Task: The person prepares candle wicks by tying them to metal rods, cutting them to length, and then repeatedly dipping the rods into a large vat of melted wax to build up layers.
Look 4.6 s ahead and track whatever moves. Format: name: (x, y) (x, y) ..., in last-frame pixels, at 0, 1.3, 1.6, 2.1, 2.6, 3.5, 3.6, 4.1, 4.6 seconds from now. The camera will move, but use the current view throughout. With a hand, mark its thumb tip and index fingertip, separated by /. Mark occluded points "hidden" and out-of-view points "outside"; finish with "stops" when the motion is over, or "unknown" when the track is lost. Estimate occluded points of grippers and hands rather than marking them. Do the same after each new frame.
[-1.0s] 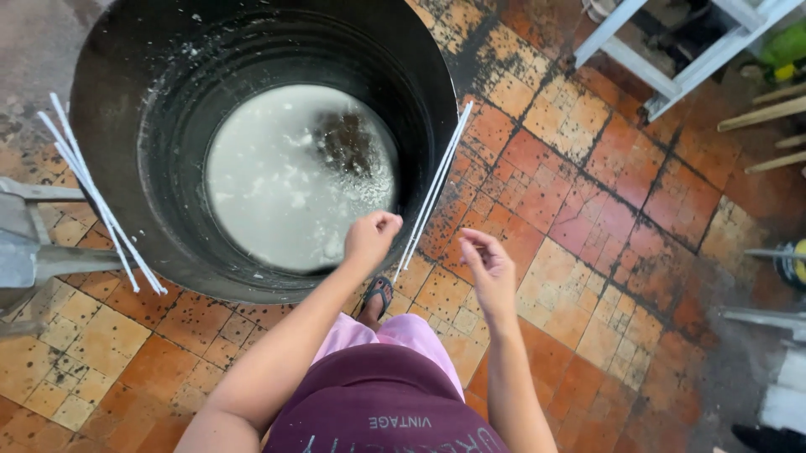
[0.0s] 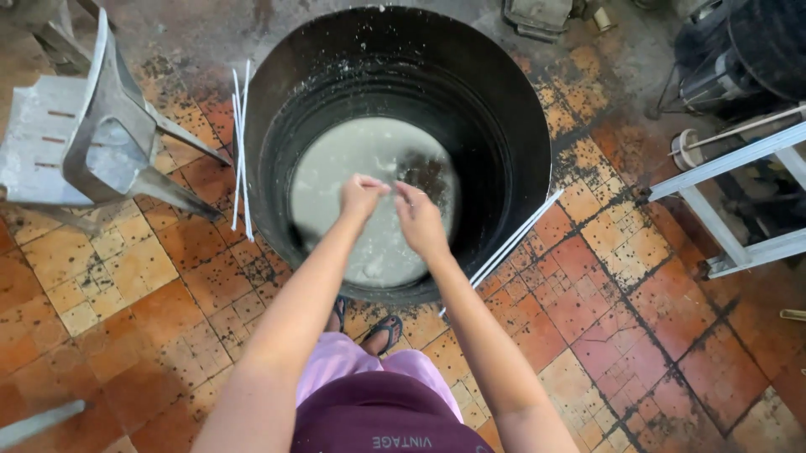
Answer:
left hand: (394, 189)/(385, 186) (381, 199)/(384, 207) (379, 181)/(389, 191) (385, 164)/(381, 165) (381, 33)/(385, 12) (407, 106)/(418, 99) (418, 152)/(430, 131) (398, 201)/(377, 190) (359, 192)/(389, 181)
right hand: (395, 200)/(393, 187) (394, 214)/(389, 192) (370, 193)/(363, 173) (395, 191)/(407, 186) (396, 211)/(403, 196) (382, 173)/(398, 147) (376, 143)/(387, 115) (447, 171)/(449, 171) (401, 191)/(403, 180)

